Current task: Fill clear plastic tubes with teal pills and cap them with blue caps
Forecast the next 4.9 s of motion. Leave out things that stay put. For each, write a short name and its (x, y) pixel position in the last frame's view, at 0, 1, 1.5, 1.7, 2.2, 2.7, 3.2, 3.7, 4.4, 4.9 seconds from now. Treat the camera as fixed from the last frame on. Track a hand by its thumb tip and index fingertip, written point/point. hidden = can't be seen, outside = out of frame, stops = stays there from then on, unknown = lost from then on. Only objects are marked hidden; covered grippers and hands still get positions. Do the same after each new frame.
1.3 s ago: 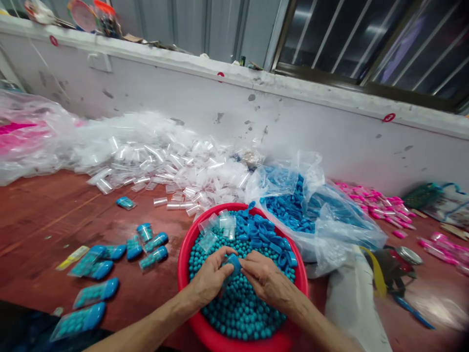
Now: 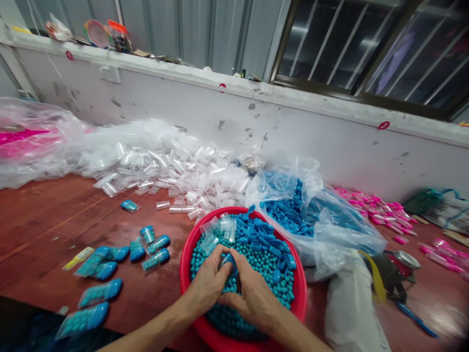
clear plastic tube: (209, 243) (217, 242) (214, 270) (220, 269) (233, 269) stops
blue plastic cap: hidden hidden hidden hidden (263, 256) (249, 249) (249, 252) (244, 255) (239, 256) (238, 255)
left hand: (231, 263)/(235, 259) (219, 244)/(221, 232) (211, 269)/(212, 271) (222, 278)/(226, 276) (246, 264)/(240, 268) (241, 263)/(237, 265) (246, 263)/(241, 266) (246, 261)/(242, 262) (242, 255)/(240, 253) (243, 259)/(243, 244)
right hand: (223, 296)/(228, 251) (217, 248)/(212, 254) (239, 270)/(238, 273) (253, 262)/(248, 261) (260, 261)/(253, 263) (254, 256)/(246, 249) (256, 258)/(251, 259) (251, 259)/(240, 253) (250, 265)/(243, 254) (228, 295)/(241, 242)

